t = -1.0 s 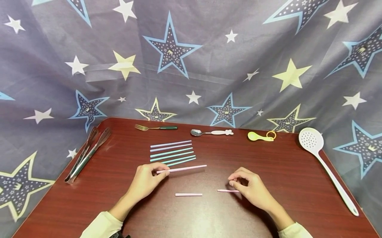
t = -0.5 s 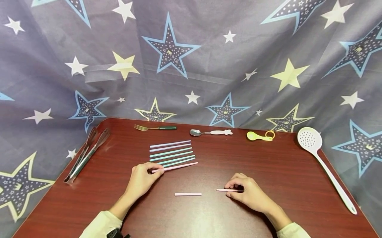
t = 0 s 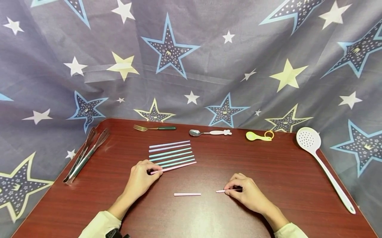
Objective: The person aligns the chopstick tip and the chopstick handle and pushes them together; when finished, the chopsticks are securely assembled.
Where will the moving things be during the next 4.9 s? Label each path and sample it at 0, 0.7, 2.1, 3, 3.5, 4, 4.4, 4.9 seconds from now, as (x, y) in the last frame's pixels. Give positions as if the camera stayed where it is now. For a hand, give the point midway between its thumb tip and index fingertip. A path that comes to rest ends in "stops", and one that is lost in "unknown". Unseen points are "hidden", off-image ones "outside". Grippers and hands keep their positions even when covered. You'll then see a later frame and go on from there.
pink chopstick handle: (187, 194) (187, 194) (187, 177) (195, 171) (196, 172) (194, 174) (187, 171) (172, 173)
pink chopstick tip: (229, 191) (229, 191) (228, 181) (223, 172) (222, 173) (218, 174) (214, 171) (199, 169)
left hand: (159, 171) (176, 181) (186, 177) (194, 171) (195, 172) (195, 173) (188, 171) (173, 172)
right hand: (220, 191) (220, 191) (220, 181) (215, 172) (214, 173) (212, 175) (211, 172) (204, 168)

